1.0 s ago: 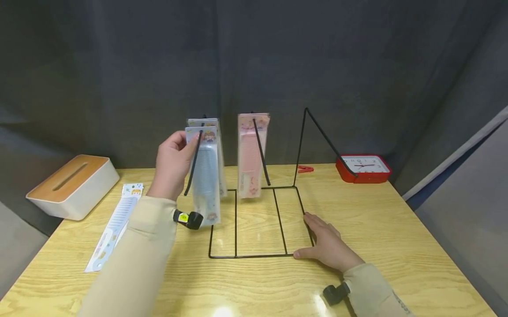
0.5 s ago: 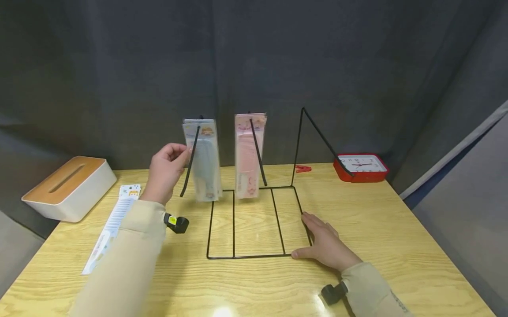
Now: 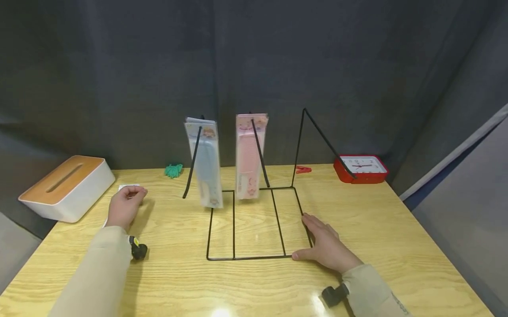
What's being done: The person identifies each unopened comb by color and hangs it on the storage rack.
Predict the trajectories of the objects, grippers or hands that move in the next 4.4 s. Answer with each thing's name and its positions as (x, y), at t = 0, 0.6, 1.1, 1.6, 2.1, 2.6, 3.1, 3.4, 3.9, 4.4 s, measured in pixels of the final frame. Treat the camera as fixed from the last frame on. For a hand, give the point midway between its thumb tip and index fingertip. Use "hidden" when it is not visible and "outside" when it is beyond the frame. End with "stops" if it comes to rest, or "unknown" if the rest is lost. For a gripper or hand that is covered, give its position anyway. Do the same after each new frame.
blue comb in clear packaging: (122, 227) (132, 227) (139, 242) (159, 253) (176, 256) (185, 241) (186, 242) (185, 239) (196, 216) (201, 172)
left hand: (157, 188) (145, 201) (158, 207) (190, 204) (198, 217) (200, 200) (202, 199) (202, 196) (209, 172) (211, 146)

